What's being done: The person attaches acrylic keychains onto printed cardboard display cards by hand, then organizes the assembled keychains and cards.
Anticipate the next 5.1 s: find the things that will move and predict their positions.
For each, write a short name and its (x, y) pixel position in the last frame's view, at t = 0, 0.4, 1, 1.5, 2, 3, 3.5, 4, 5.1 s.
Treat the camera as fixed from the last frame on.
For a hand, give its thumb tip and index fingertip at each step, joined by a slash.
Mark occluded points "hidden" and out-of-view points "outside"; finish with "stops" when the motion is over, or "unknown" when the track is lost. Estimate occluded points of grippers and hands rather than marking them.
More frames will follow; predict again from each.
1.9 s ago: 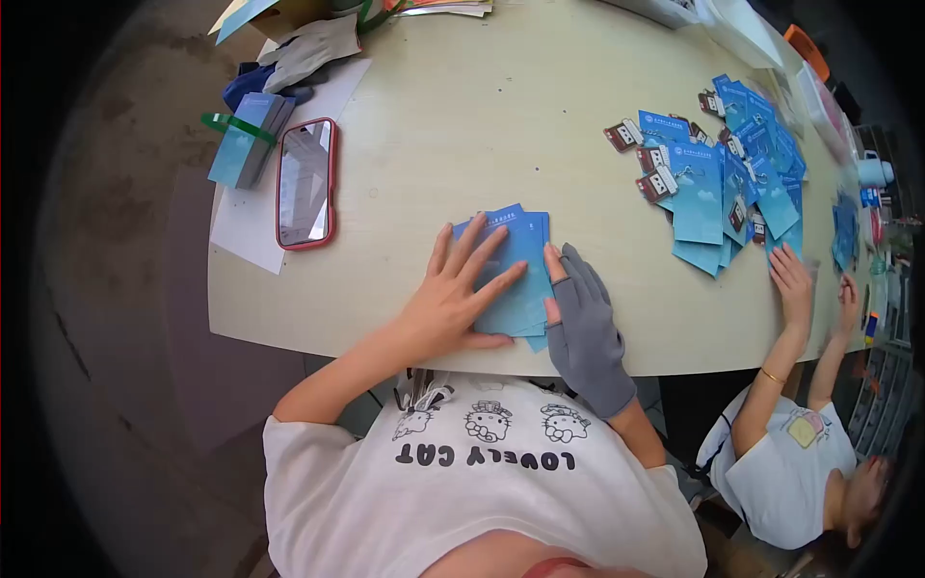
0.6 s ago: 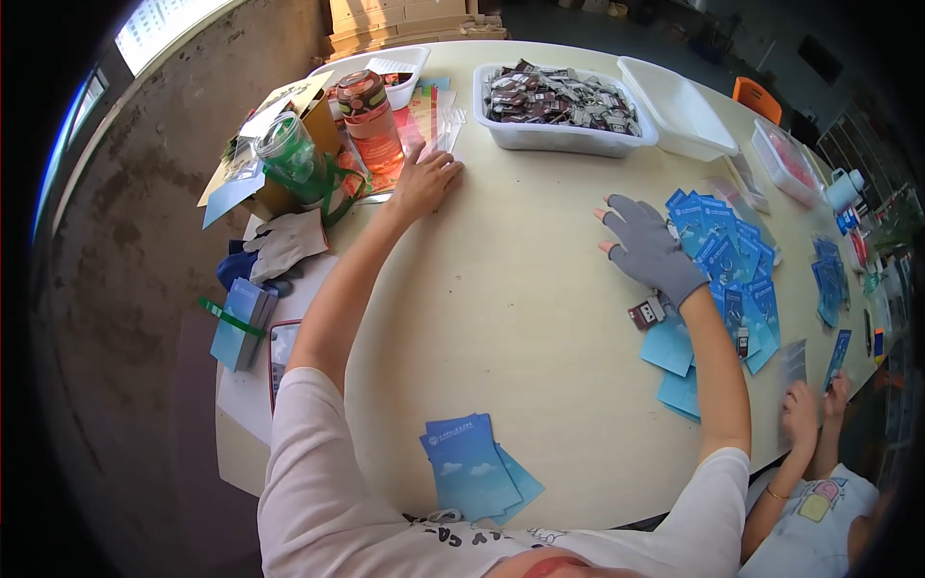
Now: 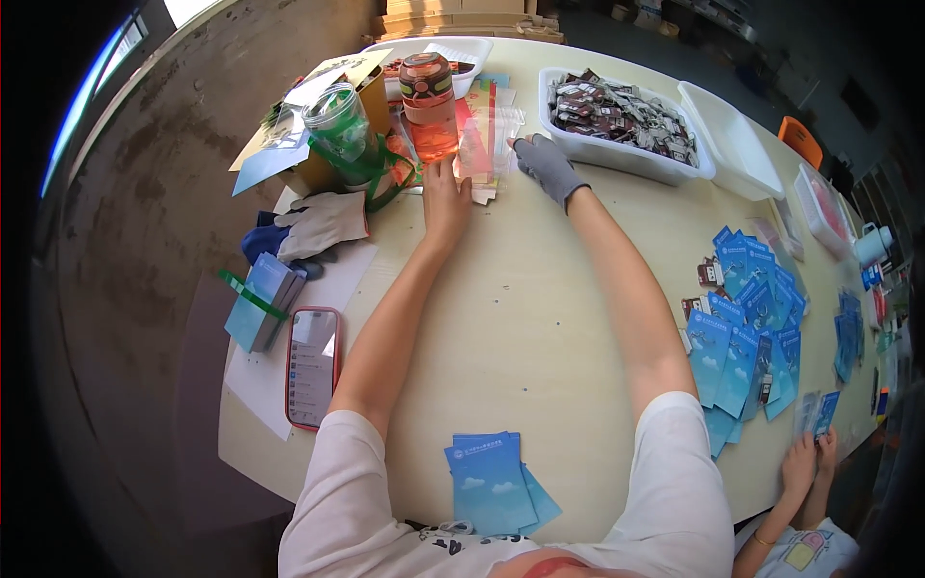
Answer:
clear plastic bags: (499, 142) (491, 140) (574, 191) (580, 235) (578, 297) (483, 301) (286, 238) (285, 233) (350, 247)
left hand: (466, 178)/(453, 153) (468, 168)/(455, 153) (492, 129)/(525, 122) (506, 143)/(518, 137) (471, 233)/(472, 228) (444, 270)/(444, 250) (252, 242)/(233, 203) (257, 220)/(261, 195) (303, 248)/(305, 219)
right hand: (504, 147)/(522, 148) (508, 134)/(511, 130) (595, 164)/(582, 168) (636, 310)/(625, 285) (664, 343)/(651, 316) (533, 307)/(531, 281) (341, 206)/(336, 199) (304, 232)/(306, 218) (401, 230)/(397, 202)

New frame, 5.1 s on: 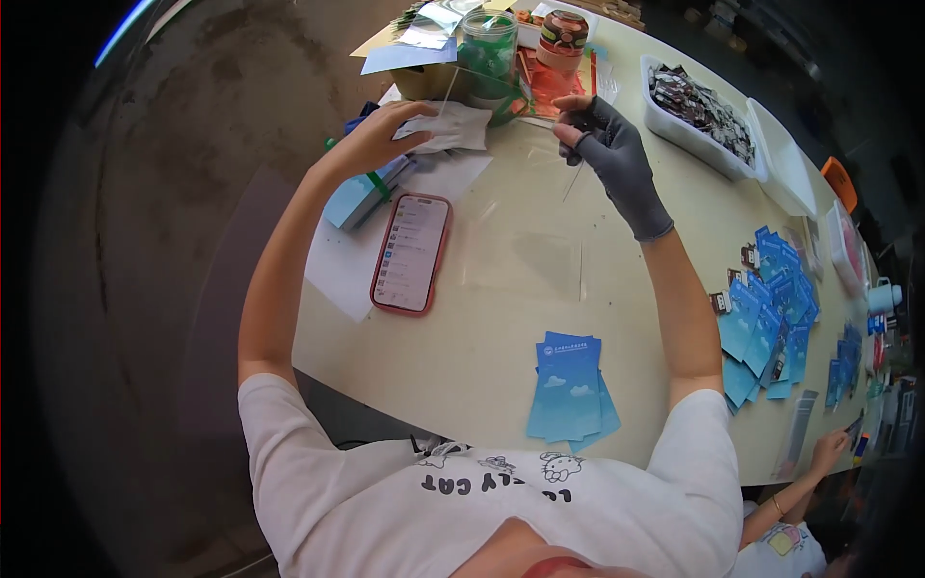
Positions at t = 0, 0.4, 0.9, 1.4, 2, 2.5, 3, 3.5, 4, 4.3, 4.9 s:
white plastic tray: (701, 120) (701, 120) (701, 120) (701, 120) (701, 120) (701, 120) (701, 120) (701, 120) (701, 120) (690, 114) (681, 151)
clear plastic bags: (509, 137) (542, 258) (535, 241) (424, 136) (369, 99) (366, 107) (364, 113) (363, 117) (409, 105) stops
heap of brown acrylic keychains: (701, 110) (701, 110) (701, 110) (701, 110) (701, 110) (701, 110) (701, 110) (701, 110) (701, 110) (690, 107) (677, 146)
left hand: (428, 137)/(433, 113) (432, 176)/(466, 155) (402, 175)/(425, 150) (399, 127)/(405, 119) (343, 104)/(366, 74) (367, 96)/(375, 89) (413, 82)/(422, 74) (350, 114)/(355, 103) (446, 58)/(448, 55) (619, 66)/(613, 75) (610, 111)/(604, 97)
right hand: (560, 136)/(556, 115) (554, 267)/(564, 233) (550, 246)/(555, 243) (461, 158)/(466, 131) (428, 89)/(440, 82) (415, 95)/(425, 83) (403, 137)/(417, 124) (560, 176)/(568, 157) (755, 167)/(759, 182) (742, 148)/(737, 150) (741, 175)/(737, 188)

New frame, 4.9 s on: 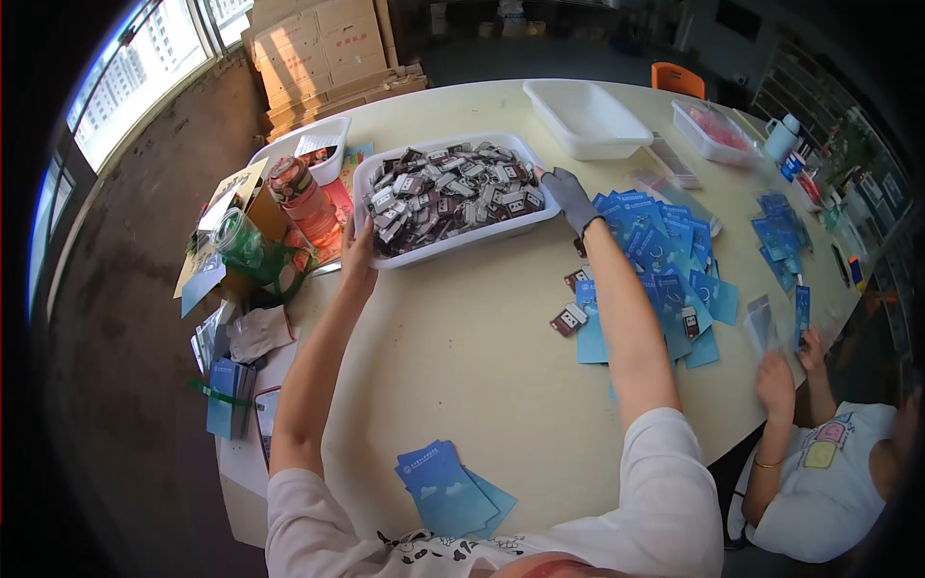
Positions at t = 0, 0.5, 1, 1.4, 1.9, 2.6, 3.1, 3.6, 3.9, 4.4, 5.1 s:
white plastic tray: (454, 199) (424, 188) (418, 190) (405, 187) (399, 202) (393, 200) (407, 195) (396, 271) stops
heap of brown acrylic keychains: (454, 195) (431, 188) (430, 215) (429, 246) (423, 254) (430, 263) (438, 266) (441, 261) (426, 274) (423, 273) (440, 257)
left hand: (373, 214)/(367, 201) (344, 224)/(341, 213) (322, 229)/(339, 228) (316, 227)/(331, 225) (291, 244)/(318, 232) (323, 230)/(328, 212) (356, 219)/(334, 201) (382, 272)/(348, 248) (461, 420)/(451, 350) (503, 355)/(503, 309) (537, 284)/(542, 263)
right hand: (538, 167)/(546, 181) (526, 155)/(530, 157) (531, 171)/(537, 171) (535, 169)/(526, 177) (552, 166)/(525, 176) (520, 166)/(516, 154) (517, 167)/(528, 159) (511, 229)/(528, 221) (478, 278)/(504, 256) (571, 302)/(579, 269) (577, 243)/(581, 222)

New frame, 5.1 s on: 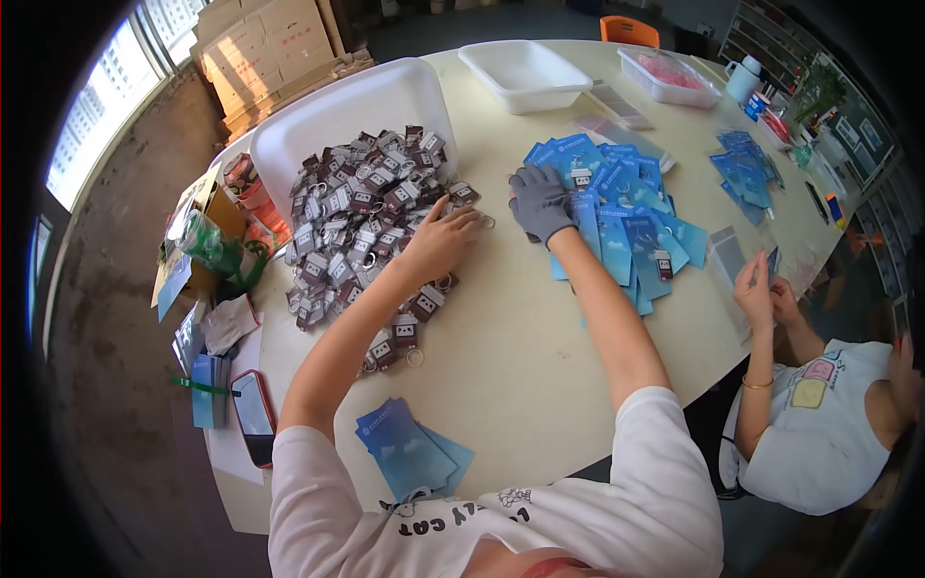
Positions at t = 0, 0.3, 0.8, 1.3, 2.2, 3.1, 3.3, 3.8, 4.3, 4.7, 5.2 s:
heap of brown acrylic keychains: (373, 231) (356, 252) (336, 302) stops
pile of blue cards with keychains: (614, 214) (599, 226) (574, 239) stops
blue cloud-print display card: (403, 451) (403, 451) (403, 451) (413, 454) (369, 435) (398, 444) (501, 365) (531, 324) stops
blue cloud-print display card: hidden hidden hidden hidden hidden hidden (408, 454) (415, 454) (391, 445) (386, 434) (384, 448)
brown cup-shaped acrylic keychain: hidden hidden (330, 387) (330, 387) (375, 465) (417, 475) (472, 382) (515, 262) stops
brown cup-shaped acrylic keychain: hidden hidden hidden hidden hidden (365, 367) (365, 367) (376, 363) (400, 448) (383, 461) (383, 472)
left hand: (471, 242)/(474, 220) (454, 293)/(462, 268) (391, 479)/(372, 424) (403, 452)/(363, 425) (359, 433)/(360, 421) (385, 430)/(373, 403) (406, 441)/(371, 409) (399, 444)/(373, 428) (373, 430)/(357, 423) (377, 437)/(376, 430) (376, 443)/(375, 432)
right hand: (510, 197)/(510, 176) (508, 188)/(510, 169) (429, 371)/(414, 339) (404, 398)/(386, 372) (371, 424)/(371, 416) (406, 424)/(395, 380) (501, 346)/(507, 289) (427, 373)/(426, 359) (401, 424)/(402, 415) (396, 418)/(402, 415) (382, 433)/(399, 403)

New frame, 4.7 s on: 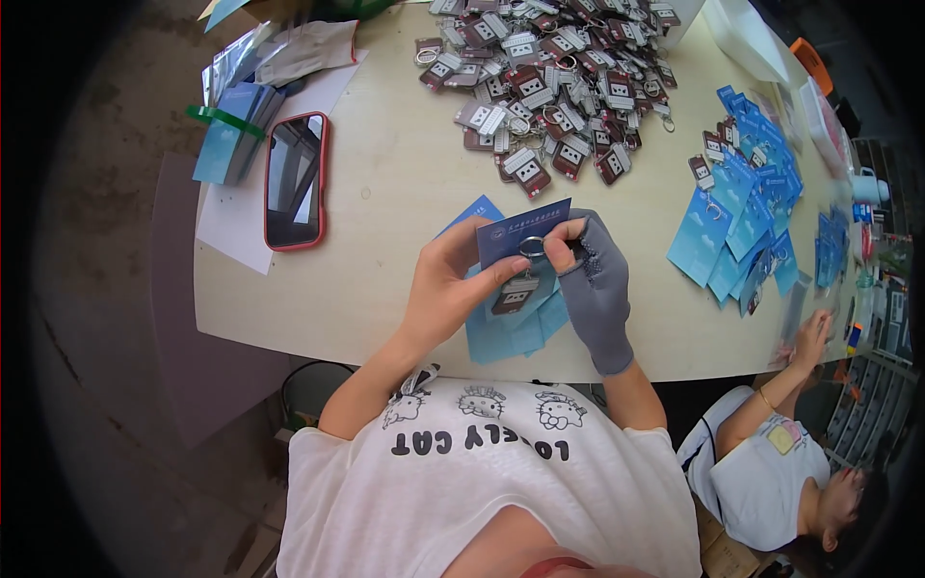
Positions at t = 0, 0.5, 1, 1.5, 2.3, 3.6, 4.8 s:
blue cloud-print display card: (523, 260) (535, 280) (542, 283) (690, 252) (701, 251) (701, 251) hidden
blue cloud-print display card: (491, 253) (491, 253) (491, 253) (491, 253) (489, 293) (566, 280) (705, 266)
brown cup-shaped acrylic keychain: (515, 295) (525, 315) (526, 326) (655, 258) (691, 192) stops
brown cup-shaped acrylic keychain: (528, 172) (528, 172) (528, 172) (528, 172) (529, 172) (570, 317) (690, 225)
brown cup-shaped acrylic keychain: hidden hidden hidden hidden hidden (597, 162) (571, 154)
left hand: (523, 260)/(517, 250) (526, 269)/(526, 254) (523, 280)/(530, 256) (488, 259)/(449, 201) (487, 260)/(469, 246) (534, 263)/(533, 240) (473, 253)/(458, 245)
right hand: (543, 246)/(550, 245) (546, 261)/(597, 239) (565, 278)/(610, 221) (715, 250)/(742, 222) (555, 143)/(560, 134) (564, 256)/(598, 230) (562, 142)/(575, 134)

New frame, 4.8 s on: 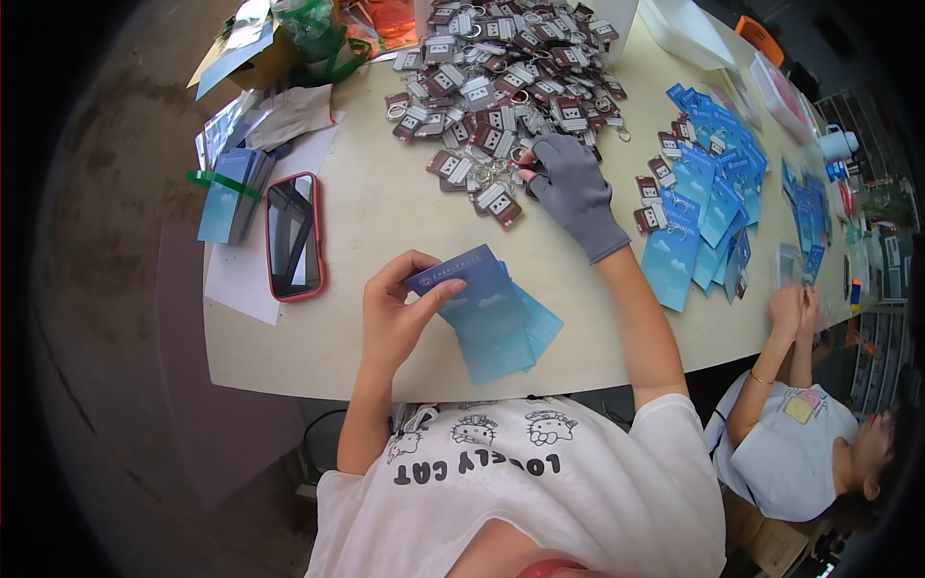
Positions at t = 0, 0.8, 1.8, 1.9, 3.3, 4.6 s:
blue cloud-print display card: (471, 298) (519, 287) (527, 287) (530, 289) (668, 249) (668, 249)
blue cloud-print display card: hidden hidden hidden hidden (475, 287) (521, 298)
brown cup-shaped acrylic keychain: (536, 182) (530, 322) (524, 330) (525, 331) (637, 245) (637, 245)
brown cup-shaped acrylic keychain: hidden hidden hidden hidden (569, 302) (513, 329)
left hand: (458, 282)/(444, 278) (513, 279)/(510, 273) (509, 277)/(508, 250) (513, 278)/(510, 250) (472, 321)/(435, 252) (503, 283)/(508, 266)
right hand: (526, 172)/(536, 163) (535, 270)/(549, 263) (542, 273)/(581, 207) (550, 273)/(584, 209) (567, 284)/(556, 291) (538, 284)/(578, 233)

